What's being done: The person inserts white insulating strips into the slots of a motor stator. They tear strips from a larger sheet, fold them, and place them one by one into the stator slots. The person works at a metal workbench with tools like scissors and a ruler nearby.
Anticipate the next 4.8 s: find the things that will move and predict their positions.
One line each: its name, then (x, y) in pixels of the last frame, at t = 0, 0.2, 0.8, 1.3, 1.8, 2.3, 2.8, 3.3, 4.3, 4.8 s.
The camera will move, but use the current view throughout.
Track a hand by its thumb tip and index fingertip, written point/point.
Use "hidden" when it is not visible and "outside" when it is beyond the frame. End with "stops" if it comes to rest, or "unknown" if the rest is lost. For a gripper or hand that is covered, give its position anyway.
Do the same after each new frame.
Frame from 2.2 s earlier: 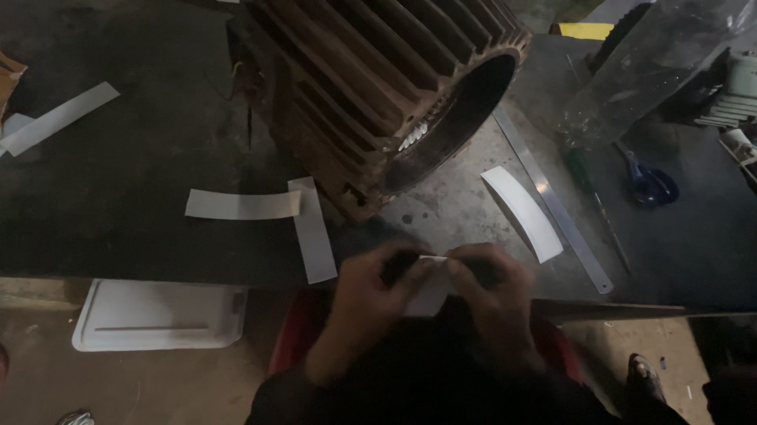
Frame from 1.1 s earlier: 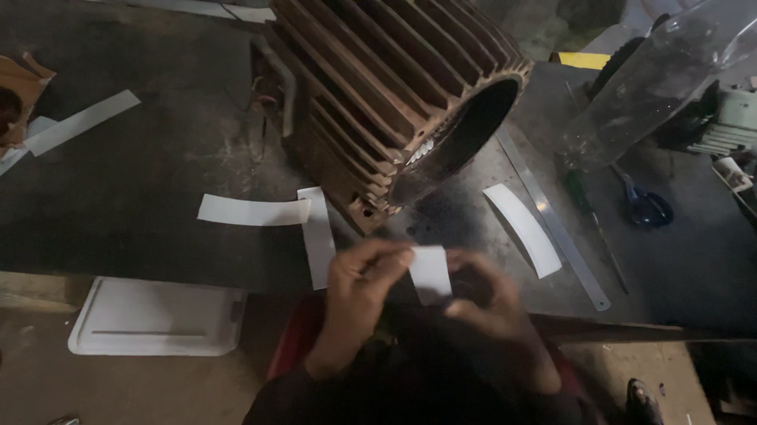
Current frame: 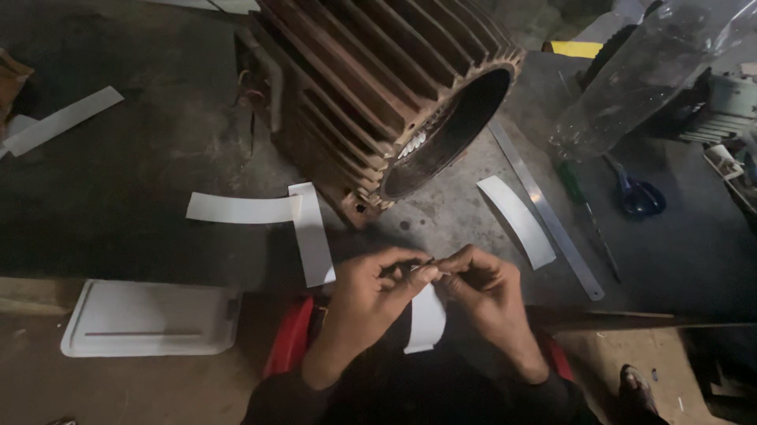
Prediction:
white insulating strip: (427, 311) (430, 303) (426, 300) (426, 288) (424, 311) (422, 301) (422, 298) (426, 296) (428, 298) (187, 164)
left hand: (431, 276)/(429, 261) (431, 275)/(428, 260) (426, 273)/(429, 267) (425, 270)/(425, 263) (430, 272)/(433, 257) (427, 270)/(429, 257) (428, 268)/(428, 256) (429, 268)/(427, 260) (423, 267)/(433, 266) (241, 219)/(236, 203)
right hand: (442, 278)/(441, 270) (444, 276)/(442, 265) (442, 275)/(443, 268) (446, 265)/(448, 259) (446, 270)/(445, 266) (442, 274)/(441, 258) (442, 272)/(443, 257) (443, 272)/(442, 260) (446, 271)/(445, 268) (525, 246)/(519, 241)

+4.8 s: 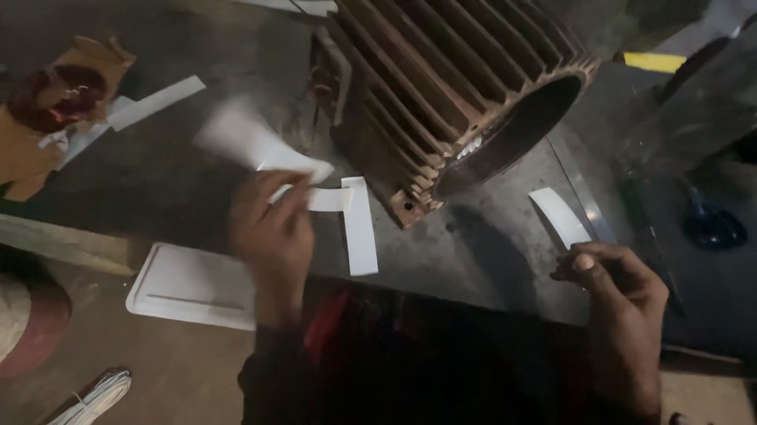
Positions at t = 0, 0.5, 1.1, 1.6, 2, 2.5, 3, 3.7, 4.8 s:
white insulating strip: (260, 148) (306, 172) stops
white insulating strip: (563, 220) (563, 220) (594, 219) (517, 271) (485, 282) stops
left hand: (306, 201)/(304, 186) (312, 207)/(308, 193) (443, 241)/(439, 225) (491, 259)/(488, 251) (476, 252)/(475, 240) (476, 248)/(473, 241) (472, 248)/(475, 241) (481, 251)/(478, 244) (475, 248)/(469, 240)
right hand: (581, 258)/(575, 253) (589, 226)/(610, 211) (564, 231)/(586, 204) (483, 283)/(500, 266) (489, 249)/(493, 248) (487, 256)/(488, 253) (485, 256)/(487, 249) (486, 253)/(488, 252) (487, 253)/(488, 242)

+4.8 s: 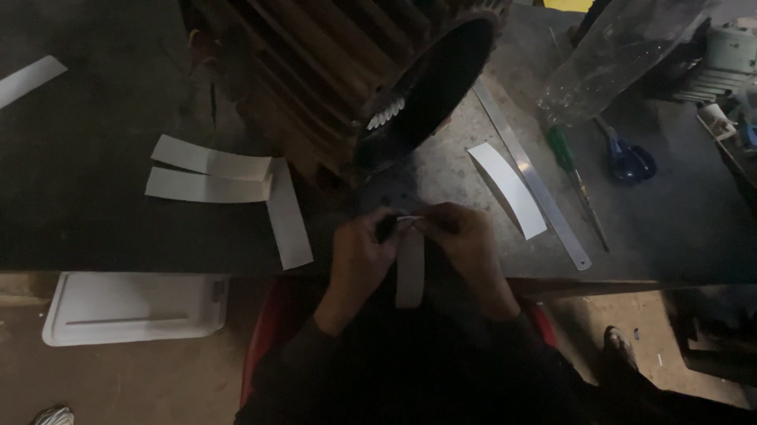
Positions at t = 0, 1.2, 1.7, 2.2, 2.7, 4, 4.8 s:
white insulating strip: (410, 264) (408, 263) (413, 257) (454, 210) (407, 237) (413, 259) (409, 262)
left hand: (406, 223)/(400, 214) (406, 225)/(404, 219) (399, 223)/(404, 218) (376, 213)/(383, 206) (405, 227)/(405, 208) (403, 216)/(403, 208) (409, 218)/(407, 214)
right hand: (421, 224)/(421, 212) (425, 226)/(420, 220) (428, 230)/(423, 225) (505, 222)/(501, 210) (425, 212)/(428, 183) (421, 225)/(420, 211) (419, 220)/(420, 217)

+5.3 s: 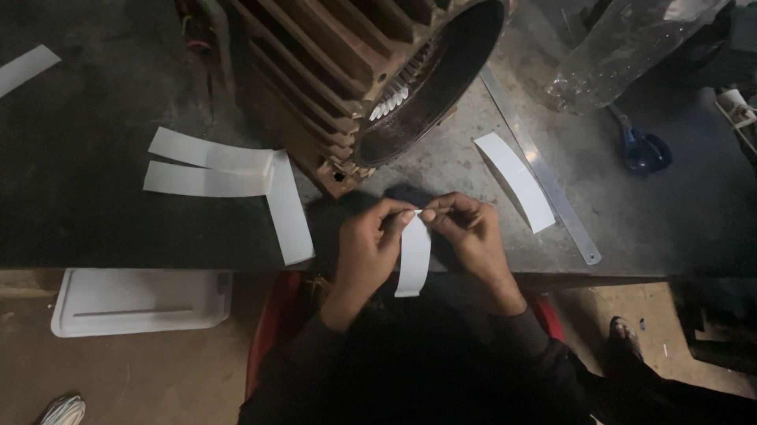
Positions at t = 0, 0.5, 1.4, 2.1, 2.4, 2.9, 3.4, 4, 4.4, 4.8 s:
white insulating strip: (415, 254) (364, 235) (225, 147) stops
white insulating strip: (519, 179) (519, 179) (502, 181) (430, 268) (428, 262) (428, 260) (424, 257) (423, 259) (423, 250) (502, 225)
left hand: (411, 214)/(411, 213) (309, 217)/(310, 209) (275, 213)/(275, 196) (420, 228)/(410, 215) (420, 224)/(418, 216) (418, 224)/(417, 214) (419, 221)/(418, 214) (415, 222)/(418, 221) (403, 218)/(410, 215) (406, 214)/(416, 211)
right hand: (426, 215)/(426, 212) (486, 208)/(486, 197) (500, 179)/(514, 167) (439, 223)/(439, 214) (438, 229)/(438, 225) (433, 227)/(436, 223) (431, 226)/(435, 220) (433, 226)/(432, 222) (433, 235)/(430, 223) (536, 221)/(532, 209)

